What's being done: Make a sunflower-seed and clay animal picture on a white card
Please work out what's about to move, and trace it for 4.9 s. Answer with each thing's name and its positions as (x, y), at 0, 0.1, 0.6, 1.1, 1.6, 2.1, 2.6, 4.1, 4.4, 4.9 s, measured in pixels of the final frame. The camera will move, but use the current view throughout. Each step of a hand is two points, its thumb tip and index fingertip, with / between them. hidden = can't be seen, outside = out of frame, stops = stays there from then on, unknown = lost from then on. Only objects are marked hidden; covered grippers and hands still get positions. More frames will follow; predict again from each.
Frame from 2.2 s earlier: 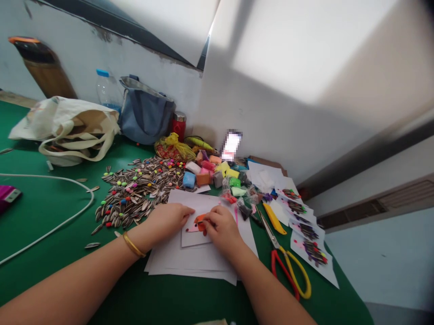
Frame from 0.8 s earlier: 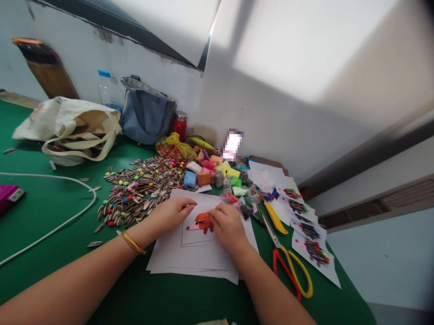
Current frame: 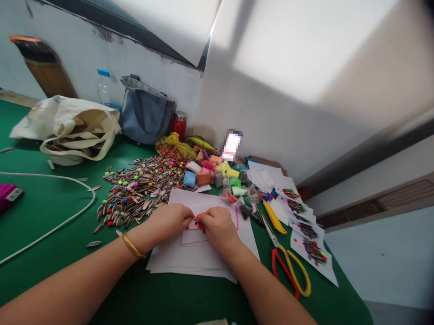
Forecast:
left hand: (189, 220)/(193, 220) (189, 220)/(193, 221) (197, 201)/(200, 207) (207, 207)/(204, 220) (206, 209)/(202, 220) (207, 209)/(203, 220) (208, 209)/(199, 217) (189, 217)/(193, 217) stops

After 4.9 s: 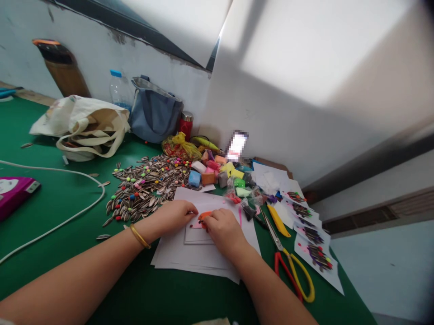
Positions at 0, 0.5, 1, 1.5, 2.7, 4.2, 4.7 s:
left hand: (193, 215)/(197, 215) (193, 215)/(197, 215) (197, 211)/(200, 213) (212, 204)/(215, 207) (206, 211)/(202, 220) (197, 225)/(199, 224) (196, 225)/(197, 224)
right hand: (208, 223)/(207, 225) (208, 224)/(207, 225) (213, 216)/(209, 216) (198, 224)/(202, 218) (205, 216)/(208, 217) (207, 215)/(204, 216) (207, 215)/(203, 217)

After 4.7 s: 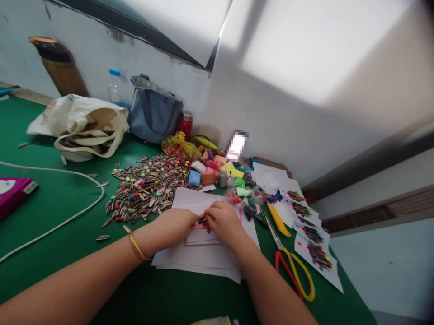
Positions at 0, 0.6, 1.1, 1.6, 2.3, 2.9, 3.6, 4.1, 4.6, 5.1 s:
striped sunflower seed: hidden hidden hidden hidden (216, 207) (213, 212) (206, 216) (205, 216) (206, 211) (207, 212)
left hand: (197, 225)/(197, 224) (194, 226)/(196, 225) (195, 225)/(198, 223) (200, 198)/(210, 205) (198, 207)/(201, 208) (193, 214)/(200, 209) (194, 222)/(197, 222) (192, 223)/(194, 225) (191, 222)/(198, 220) (192, 217)/(198, 214)
right hand: (207, 215)/(203, 217) (211, 219)/(203, 219) (211, 218)/(203, 218) (203, 221)/(201, 212) (220, 208)/(217, 208) (218, 211)/(214, 212) (209, 212)/(204, 214) (209, 213)/(202, 214) (212, 208)/(206, 211) (213, 210)/(209, 212)

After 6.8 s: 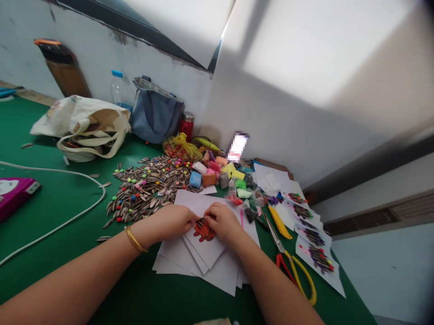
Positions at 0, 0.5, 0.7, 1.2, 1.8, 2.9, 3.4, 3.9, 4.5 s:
striped sunflower seed: hidden hidden hidden hidden (214, 211) (207, 222) stops
left hand: (190, 224)/(198, 225) (192, 221)/(202, 220) (205, 211)/(211, 208) (205, 198)/(199, 221) (200, 205)/(204, 205) (193, 220)/(200, 218) stops
right hand: (207, 217)/(203, 220) (208, 217)/(204, 218) (211, 210)/(207, 211) (203, 217)/(197, 208) (218, 212)/(214, 212) (213, 222)/(211, 224) (211, 222)/(210, 224) (209, 221)/(208, 222) (212, 223)/(206, 222)

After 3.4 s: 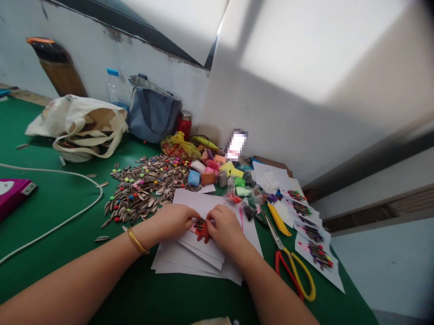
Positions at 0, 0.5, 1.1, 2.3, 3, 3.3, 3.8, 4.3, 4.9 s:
left hand: (191, 220)/(200, 218) (192, 221)/(201, 220) (191, 221)/(201, 219) (200, 212)/(205, 212) (209, 208)/(211, 220) (213, 209)/(213, 226) (213, 210)/(208, 224) (211, 210)/(204, 222) (206, 214)/(208, 214)
right hand: (209, 221)/(208, 223) (208, 219)/(206, 220) (211, 222)/(205, 221) (211, 215)/(207, 215) (204, 218)/(203, 219) (203, 219)/(199, 220) (208, 218)/(206, 221) (214, 214)/(211, 216) (214, 213)/(208, 212)

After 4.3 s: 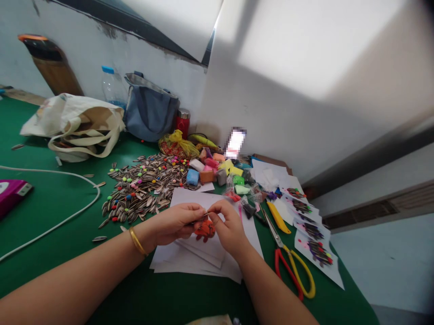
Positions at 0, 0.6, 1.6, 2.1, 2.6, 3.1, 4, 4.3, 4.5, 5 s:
left hand: (209, 209)/(203, 221) (204, 213)/(206, 213) (190, 214)/(195, 214) (191, 214)/(195, 215) (193, 217)/(198, 216) (191, 219)/(199, 220) (208, 214)/(203, 219) (207, 213)/(206, 218) (199, 209)/(203, 209) (188, 213)/(196, 207)
right hand: (212, 213)/(209, 215) (213, 212)/(206, 211) (209, 222)/(204, 224) (207, 222)/(203, 223) (214, 219)/(208, 217) (209, 218)/(204, 220) (210, 215)/(207, 213) (208, 218)/(202, 210) (214, 215)/(209, 211) (218, 212)/(213, 209)

